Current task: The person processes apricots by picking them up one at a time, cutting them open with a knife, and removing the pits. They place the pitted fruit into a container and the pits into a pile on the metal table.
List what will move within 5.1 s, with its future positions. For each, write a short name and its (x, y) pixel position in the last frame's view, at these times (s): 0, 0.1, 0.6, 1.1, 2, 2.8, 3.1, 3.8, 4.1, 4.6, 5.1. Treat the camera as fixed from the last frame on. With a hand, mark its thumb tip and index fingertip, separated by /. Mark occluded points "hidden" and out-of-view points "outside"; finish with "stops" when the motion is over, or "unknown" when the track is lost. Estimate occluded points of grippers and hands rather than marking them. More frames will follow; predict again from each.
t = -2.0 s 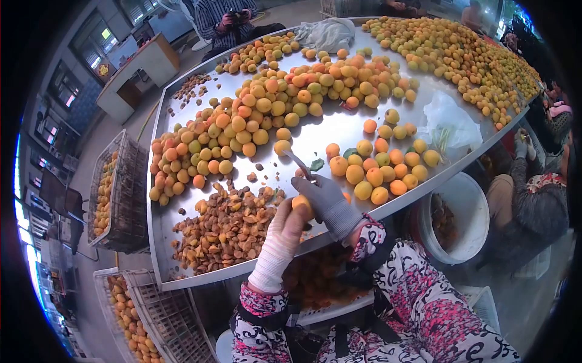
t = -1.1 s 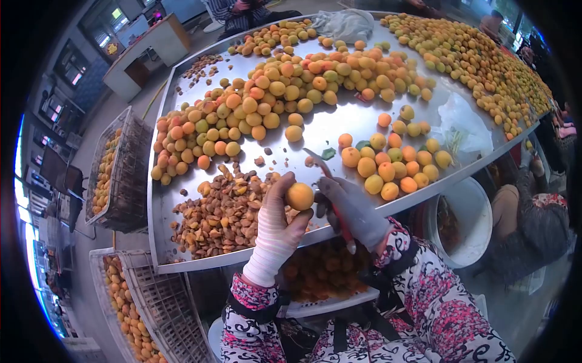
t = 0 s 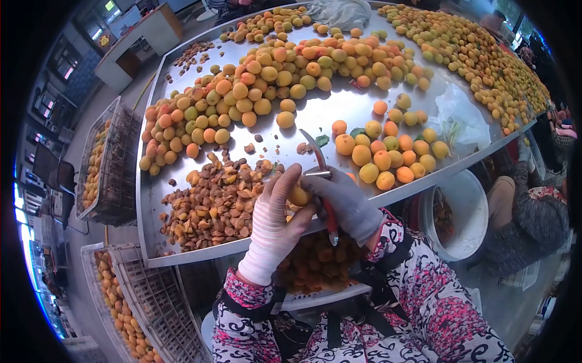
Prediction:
red-handled curved knife: (324, 174) (325, 176) (315, 177) (321, 170) (307, 195) (295, 197) (290, 205) (283, 206) (288, 203) (290, 201) (292, 202)
yellow apricot: (298, 193) (295, 190) (300, 197) (299, 191) (261, 189) (253, 180) (250, 183) (251, 183) (256, 180) (264, 179) (272, 182)
left hand: (308, 207)/(292, 170) (311, 207)/(290, 171) (307, 207)/(293, 172) (308, 200)/(293, 165) (250, 202)/(261, 166) (230, 181)/(261, 167) (224, 178)/(257, 165) (229, 178)/(256, 169) (234, 176)/(256, 167) (245, 173)/(268, 170) (256, 176)/(279, 175)
right hand: (306, 181)/(304, 182) (307, 183)/(304, 181) (297, 176)/(298, 185) (304, 170)/(299, 174) (303, 209)/(309, 202) (292, 212)/(294, 205) (287, 217)/(290, 208) (279, 221)/(282, 215) (282, 213)/(287, 215) (284, 211)/(287, 210) (286, 211)/(290, 206)

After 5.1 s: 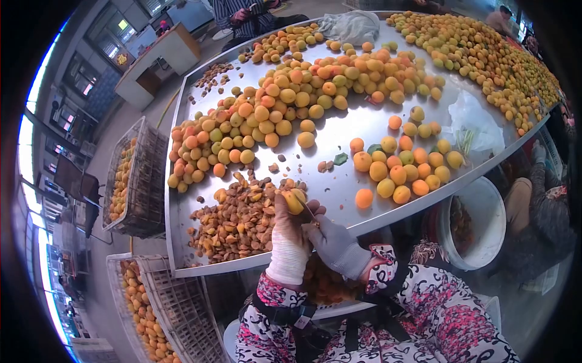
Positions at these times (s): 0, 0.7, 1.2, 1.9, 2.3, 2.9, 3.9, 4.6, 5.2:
red-handled curved knife: (313, 218) (316, 215) (321, 212) (320, 214) (314, 214) (317, 213) (315, 220) (330, 187) (331, 206)
yellow apricot: (294, 201) (293, 200) (304, 201) (304, 200) (304, 205) (307, 203) (300, 210) hidden hidden
left hand: (279, 196)/(300, 194) (276, 194)/(292, 187) (296, 199)/(304, 190) (289, 193)/(302, 189) (288, 193)/(303, 191) (293, 192)/(306, 191) (297, 206)/(302, 197) (328, 222)/(323, 197) (328, 240)/(333, 211)
right hand: (307, 226)/(311, 222) (311, 226)/(316, 221) (318, 221)/(322, 219) (314, 224)/(320, 219) (310, 226)/(313, 219) (309, 220)/(309, 225) (311, 231)/(310, 225) (315, 205)/(321, 199) (323, 225)/(317, 219)

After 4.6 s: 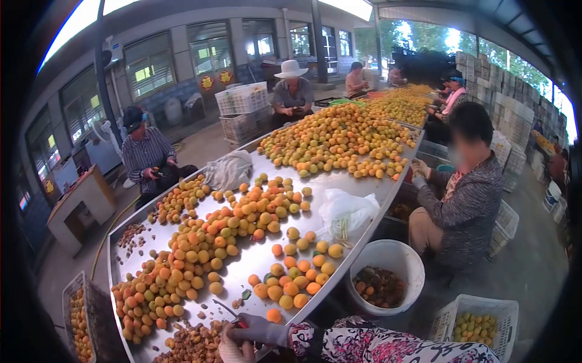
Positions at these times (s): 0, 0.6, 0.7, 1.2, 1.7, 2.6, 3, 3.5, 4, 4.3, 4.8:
red-handled curved knife: (236, 318) (243, 329) (243, 329) (240, 323) (242, 324) (244, 325) (250, 324) (242, 321) (243, 318) (238, 312) (240, 319)
left hand: (242, 339)/(232, 325) (250, 350)/(243, 331) (253, 350)/(245, 332) (247, 343)/(236, 327) (247, 343)/(237, 329) (245, 340)/(237, 332) (246, 337)/(238, 330) (236, 332)/(235, 327) (226, 325)/(227, 320) (230, 326)/(226, 318) (240, 330)/(234, 323)
right hand: (229, 331)/(236, 326) (243, 342)/(239, 340) (245, 341)/(241, 339) (240, 336)/(236, 335) (237, 334)/(234, 330) (242, 339)/(237, 338) (247, 338)/(239, 333) (238, 336)/(234, 327) (233, 323)/(234, 322) (232, 321)/(230, 324) (233, 327)/(234, 328)

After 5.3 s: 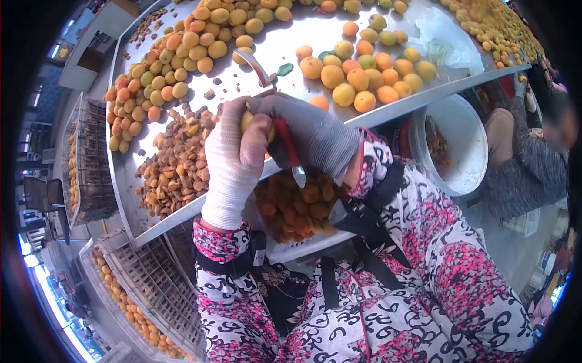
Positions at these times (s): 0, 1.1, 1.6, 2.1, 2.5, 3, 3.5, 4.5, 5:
red-handled curved knife: (270, 93) (273, 95) (277, 96) (265, 92) (243, 148) (323, 27) (303, 45) (288, 60) (319, 38)
yellow apricot: (255, 123) (254, 122) (264, 130) (230, 122) (219, 129) (272, 137) (274, 146) (275, 165) (273, 148)
left hand: (259, 120)/(254, 106) (257, 117)/(263, 105) (247, 112)/(258, 105) (204, 112)/(222, 100) (184, 117)/(222, 107) (248, 114)/(276, 117) (268, 130)/(278, 121) (261, 138)/(287, 142) (249, 119)/(285, 125)
right hand: (256, 101)/(249, 124) (260, 106)/(255, 111) (258, 98)/(247, 101) (243, 116)/(240, 111) (234, 163)/(240, 160) (296, 25)/(294, 54) (266, 41)/(261, 65) (258, 70)/(259, 90) (297, 33)/(298, 73)

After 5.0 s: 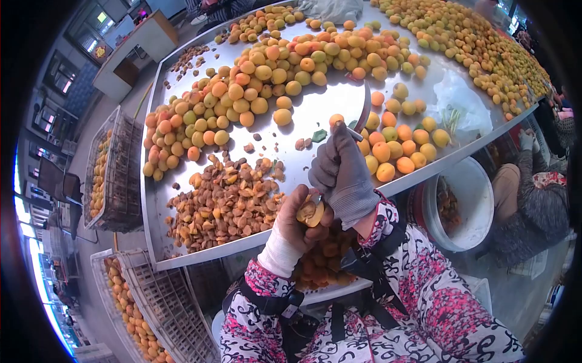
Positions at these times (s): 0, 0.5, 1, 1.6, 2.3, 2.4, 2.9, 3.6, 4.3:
red-handled curved knife: (357, 130) (298, 190) (341, 130) (326, 141) (300, 160) (285, 182) (301, 151) (316, 162) (313, 179)
yellow apricot: (310, 212) (310, 212) (310, 211) (303, 217) (282, 187) (282, 190) (284, 205) hidden hidden
orange apricot: (348, 175) (348, 175) (348, 175) (348, 175) (348, 175) (348, 175) (335, 175) (314, 174) (282, 186)
left hand: (292, 186)/(321, 194) (305, 203)/(315, 195) (301, 192)/(314, 190) (313, 209)/(316, 192) (270, 164)/(282, 167) (267, 165)/(278, 165) (273, 183)/(292, 187) (291, 206)/(293, 192) (286, 194)/(284, 168)
right hand: (341, 124)/(339, 158) (271, 202)/(278, 197) (316, 128)/(311, 148) (300, 142)/(302, 165) (277, 171)/(286, 166) (279, 189)/(286, 173) (295, 162)/(304, 149) (312, 189)/(321, 167) (313, 194)/(316, 178)

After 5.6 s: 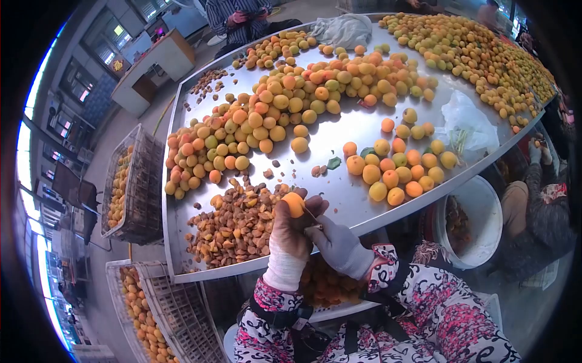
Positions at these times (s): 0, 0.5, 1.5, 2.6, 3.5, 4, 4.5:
red-handled curved knife: (316, 221) (312, 219) (305, 219) (306, 214) (338, 184) (319, 186) (317, 194)
orange apricot: (292, 204) (289, 204) (276, 207) (279, 201) (303, 223) (306, 207) (309, 214)
left hand: (279, 204)/(302, 192) (278, 201)/(294, 193) (274, 205)/(274, 190) (272, 195)/(288, 189) (297, 205)/(310, 205) (308, 208)/(305, 199) (310, 211)/(310, 201)
right hand: (312, 231)/(313, 222) (306, 229)/(307, 222) (300, 228)/(304, 223) (303, 226)/(306, 221) (319, 199)/(329, 189) (311, 207)/(317, 189) (314, 204)/(313, 204)

